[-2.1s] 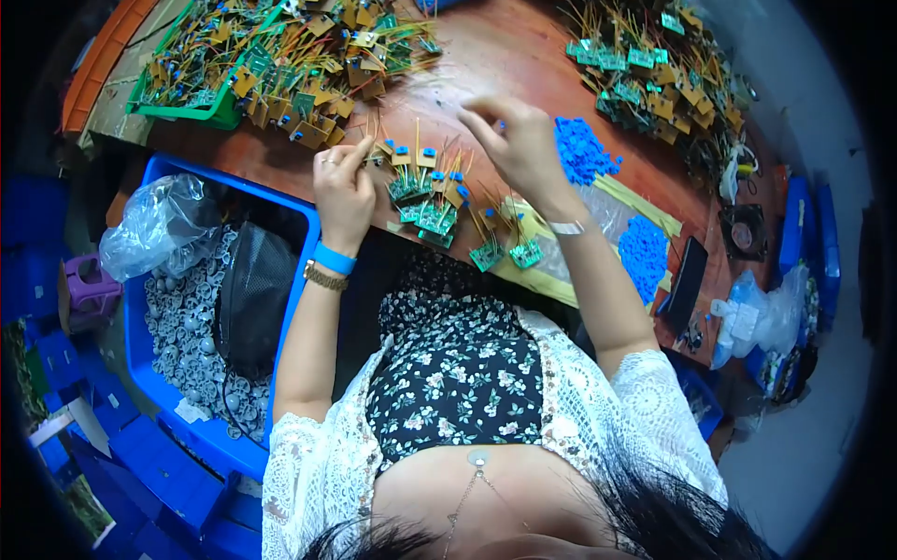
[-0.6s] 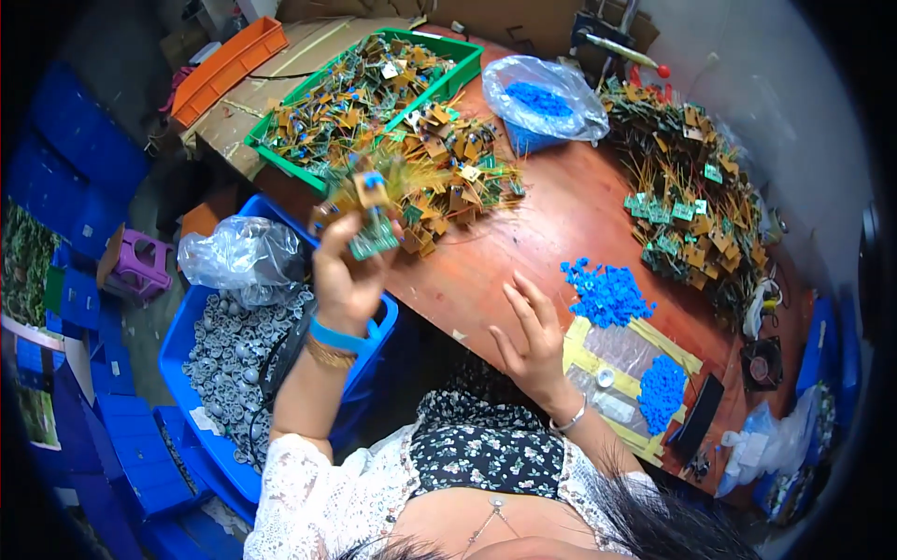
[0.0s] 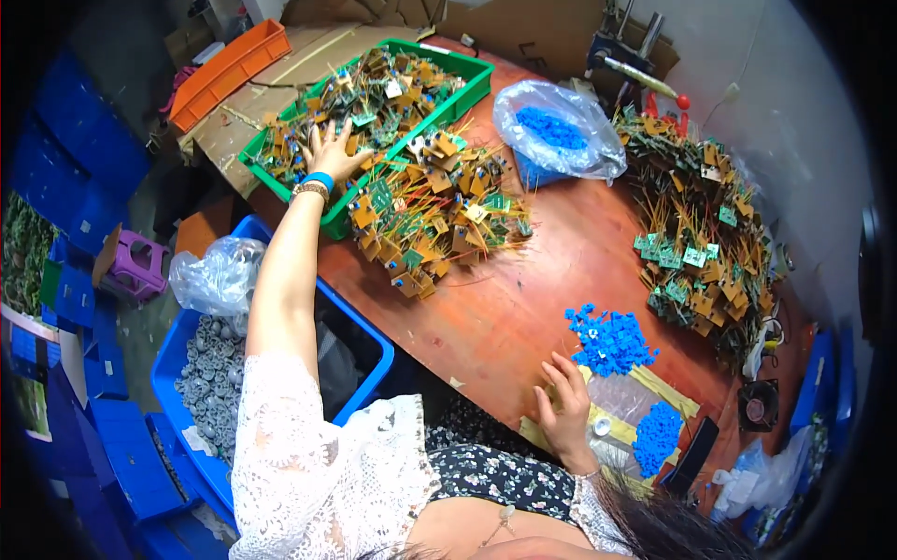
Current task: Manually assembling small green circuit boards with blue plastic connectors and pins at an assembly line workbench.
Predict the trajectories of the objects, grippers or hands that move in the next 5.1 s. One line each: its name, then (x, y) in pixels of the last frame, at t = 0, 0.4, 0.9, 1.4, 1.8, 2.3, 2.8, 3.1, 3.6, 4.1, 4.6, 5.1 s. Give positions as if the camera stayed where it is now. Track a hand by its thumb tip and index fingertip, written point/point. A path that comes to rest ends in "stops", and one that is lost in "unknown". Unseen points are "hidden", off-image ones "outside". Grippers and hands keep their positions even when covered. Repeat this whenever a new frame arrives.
heap of wired circuit boards: (437, 207) (437, 207) (437, 207) (437, 207) (437, 207) (437, 207) (437, 207) (437, 207) (436, 204) (444, 208) (463, 235) (486, 253)
wired circuit board with blue cap: hidden hidden hidden hidden (343, 147) (353, 180) hidden hidden hidden hidden hidden hidden
right hand: (542, 389)/(548, 365) (499, 387)/(501, 361) (447, 303)/(463, 282) (452, 323)/(464, 295) (452, 326)/(464, 293) unknown

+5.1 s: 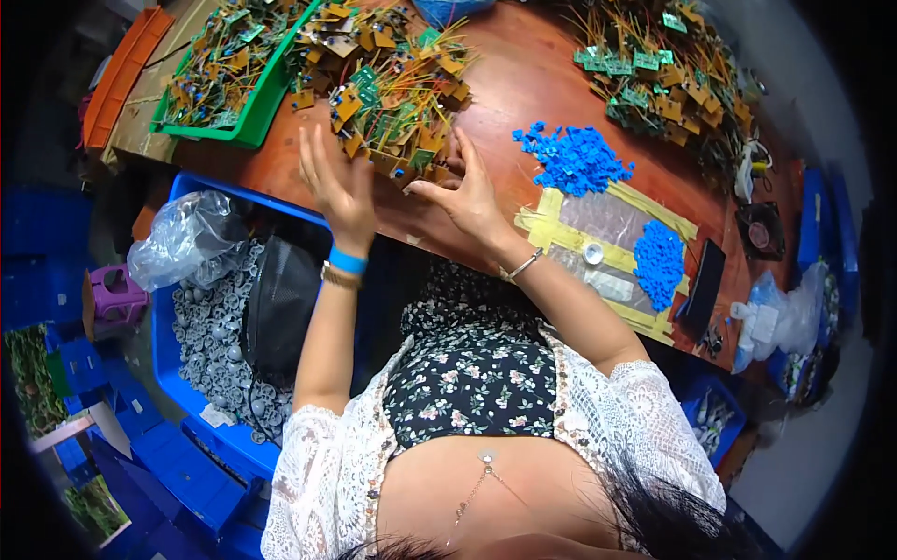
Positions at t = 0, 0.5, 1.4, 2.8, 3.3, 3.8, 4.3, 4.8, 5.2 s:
heap of wired circuit boards: (392, 98) (381, 75) (385, 110) stops
wired green and tan circuit board: hidden hidden (466, 198) (477, 222) (468, 230) (470, 229) (516, 250) (509, 259) (509, 259)
wired green and tan circuit board: hidden hidden hidden hidden hidden hidden hidden (426, 145) (459, 209)
small blue plastic cap: hidden hidden hidden (495, 207) (476, 215) (478, 217) (527, 227) (526, 232) (525, 235)
left hand: (377, 158)/(323, 124) (426, 157)/(406, 103) (444, 215)/(452, 199) (474, 260)/(482, 226) (475, 261)/(481, 229) (476, 259)/(481, 227) (498, 260)/(507, 230) (419, 173)/(416, 162) (457, 239)/(464, 217)
right hand: (416, 184)/(457, 126) (517, 135)/(520, 116) (524, 137)/(523, 132) (503, 210)/(510, 204) (481, 215)/(495, 214) (485, 217)/(497, 217) (515, 168)/(517, 162) (504, 180)/(508, 179) (516, 198)/(520, 196)

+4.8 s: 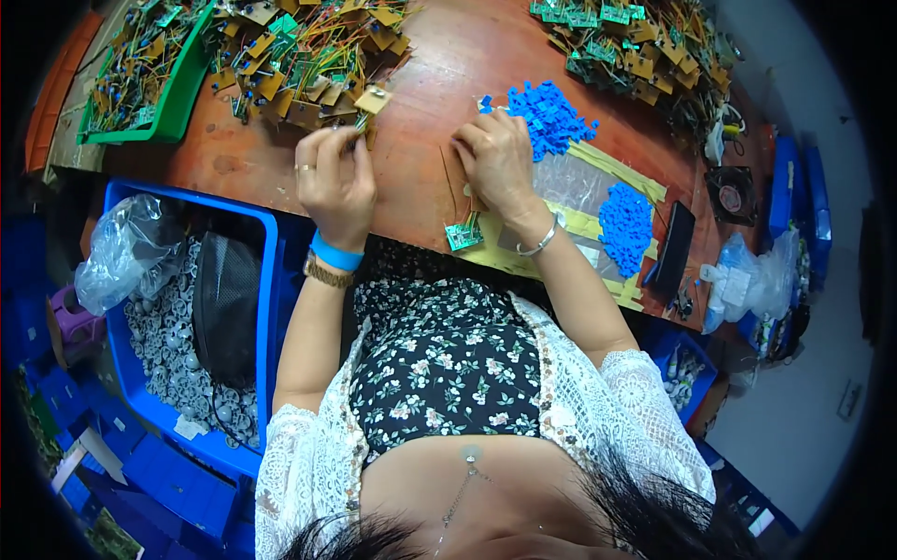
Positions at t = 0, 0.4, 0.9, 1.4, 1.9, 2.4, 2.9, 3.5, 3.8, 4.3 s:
wired green and tan circuit board: (367, 109) (408, 178) (409, 180) (410, 183) (428, 202) (436, 212) stops
wired green and tan circuit board: hidden hidden hidden hidden hidden hidden (355, 92) (405, 169) stops
small blue plastic cap: hidden hidden hidden (409, 171) (432, 184) (459, 186) stops
left hand: (360, 142)/(356, 130) (407, 212)/(413, 188) (412, 217)/(419, 189) (413, 219)/(419, 190) (416, 229)/(435, 199) (358, 147)/(356, 115) (380, 102)/(385, 80) (405, 202)/(410, 176) (396, 205)/(402, 172) (395, 206)/(409, 171)
right hand: (458, 144)/(462, 142) (472, 163)/(476, 161) (455, 145)/(463, 142) (412, 171)/(426, 167) (472, 138)/(477, 127) (481, 162)/(488, 161) (449, 142)/(449, 132) (445, 145)/(450, 138) (438, 144)/(441, 138) (432, 148)/(437, 139)

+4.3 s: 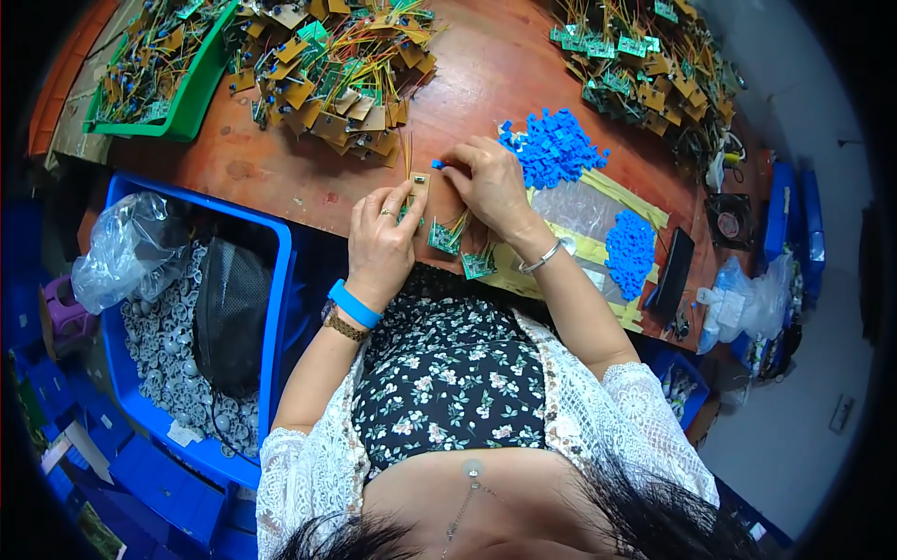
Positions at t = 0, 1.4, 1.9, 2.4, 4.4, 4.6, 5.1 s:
wired green and tan circuit board: (416, 190) (409, 193) (404, 196) (456, 206) (474, 229) stops
small blue plastic cap: (437, 164) (414, 179) (410, 180) (465, 189) hidden hidden hidden
left hand: (410, 224)/(426, 189) (415, 220)/(421, 190) (395, 227)/(419, 192) (466, 262)/(476, 225) (365, 128)/(375, 102) (404, 184)/(429, 161) (394, 162)/(385, 135)
right hand: (449, 168)/(454, 159) (422, 176)/(430, 173) (457, 169)/(459, 146) (501, 176)/(490, 153) (458, 156)/(453, 148) (463, 158)/(467, 153) (467, 160)/(471, 155)

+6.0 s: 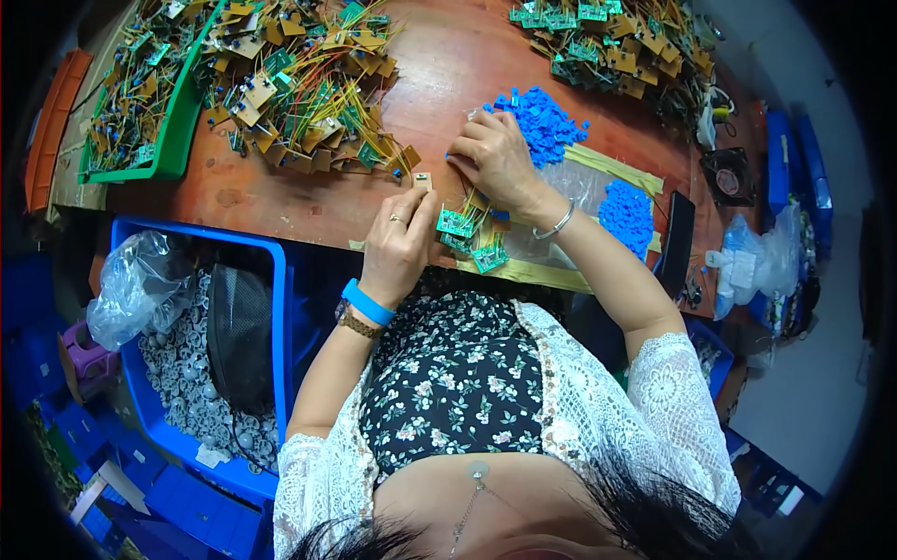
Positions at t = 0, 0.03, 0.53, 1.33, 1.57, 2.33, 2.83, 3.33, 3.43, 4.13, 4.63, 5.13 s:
wired green and tan circuit board: (421, 186) (420, 186) (426, 189) (421, 189) (422, 188) (424, 191) (426, 214) (447, 240) stops
wired green and tan circuit board: hidden hidden hidden hidden hidden hidden hidden (371, 148) (365, 154) (415, 181) stops
small blue plastic cap: (447, 155) (448, 157) (438, 166) (422, 182) (423, 181) (426, 181) (426, 181) (469, 208) stops
small blue plastic cap: hidden hidden hidden hidden hidden hidden hidden hidden hidden (446, 144) (428, 150) (413, 170)
left hand: (422, 218)/(429, 192) (425, 220)/(432, 196) (428, 232)/(440, 203) (428, 231)/(437, 207) (428, 227)/(438, 206) (428, 230)/(438, 203) (425, 232)/(427, 197) (379, 161)/(369, 161) (365, 165)/(361, 166) (419, 195)/(419, 183) stops
right hand: (455, 160)/(459, 152) (456, 160)/(460, 152) (453, 160)/(459, 154) (431, 181)/(442, 174) (432, 182)/(443, 175) (435, 180)/(446, 173) (436, 184)/(446, 171) (484, 184)/(491, 175) (489, 151)/(493, 145) (463, 139)/(465, 131) (437, 152)/(448, 147) (421, 171)/(432, 169)

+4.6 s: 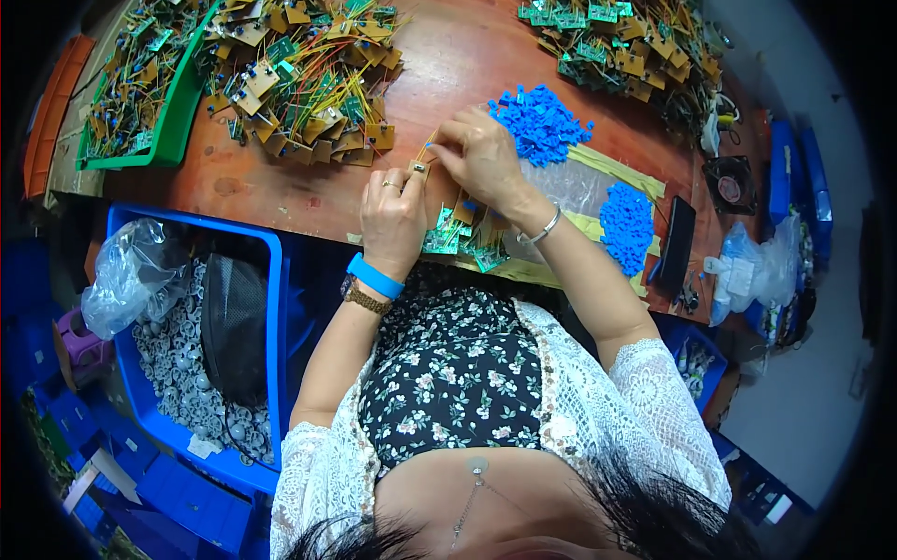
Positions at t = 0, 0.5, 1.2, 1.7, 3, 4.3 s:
wired green and tan circuit board: (416, 174) (413, 173) (441, 211) stops
wired green and tan circuit board: hidden hidden (377, 139) (369, 126) (408, 165) (414, 164)
small blue plastic cap: (429, 146) (414, 165) (459, 182) (462, 182) (462, 182) hidden
small blue plastic cap: hidden hidden hidden hidden (433, 142) (412, 156)
left hand: (423, 185)/(423, 178) (423, 188)/(420, 183) (384, 169)/(368, 150) (374, 144)/(366, 138) (411, 206)/(419, 174) (414, 204)/(419, 172)
right hand: (438, 148)/(450, 143) (421, 166)/(433, 164) (465, 164)/(473, 159) (475, 104)/(480, 102) (442, 142)/(441, 136) (420, 154)/(431, 152)

